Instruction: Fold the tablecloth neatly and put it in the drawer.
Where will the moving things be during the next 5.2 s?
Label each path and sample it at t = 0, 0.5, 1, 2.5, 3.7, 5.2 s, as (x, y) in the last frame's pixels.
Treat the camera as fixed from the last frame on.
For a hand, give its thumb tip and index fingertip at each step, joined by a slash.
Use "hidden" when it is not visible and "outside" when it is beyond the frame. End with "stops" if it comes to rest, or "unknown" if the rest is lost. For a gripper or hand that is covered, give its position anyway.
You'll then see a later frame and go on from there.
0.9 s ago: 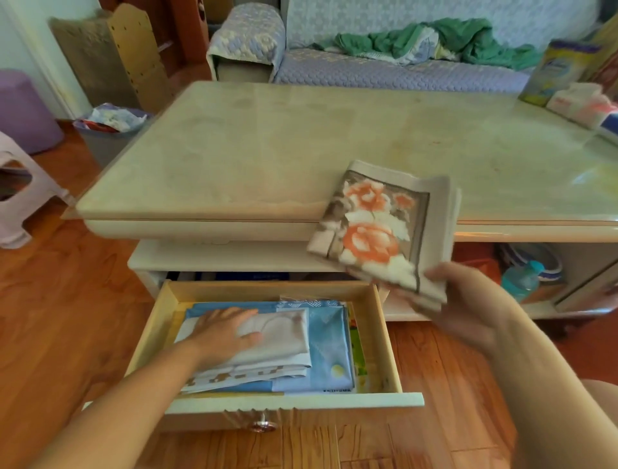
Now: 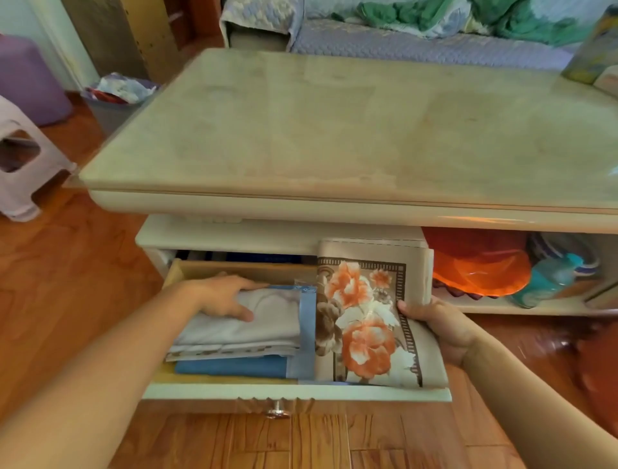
folded floral tablecloth: (375, 314) (343, 325) (349, 310) (331, 330) (338, 332) hidden
folded white cloth: (238, 325) (226, 320) (226, 321) (216, 318) (219, 319) hidden
wooden drawer with white front: (285, 356) (285, 356) (285, 356) (285, 356) (285, 356) (286, 279)
left hand: (255, 318)/(264, 282) (221, 328)/(275, 295) (273, 309)/(287, 302) (286, 287)/(276, 278) (284, 322)/(278, 297) (220, 283)/(225, 232)
right hand: (396, 309)/(384, 297) (377, 333)/(376, 320) (382, 310)/(361, 284) (302, 323)/(314, 287) (294, 340)/(297, 297) (344, 276)/(357, 226)

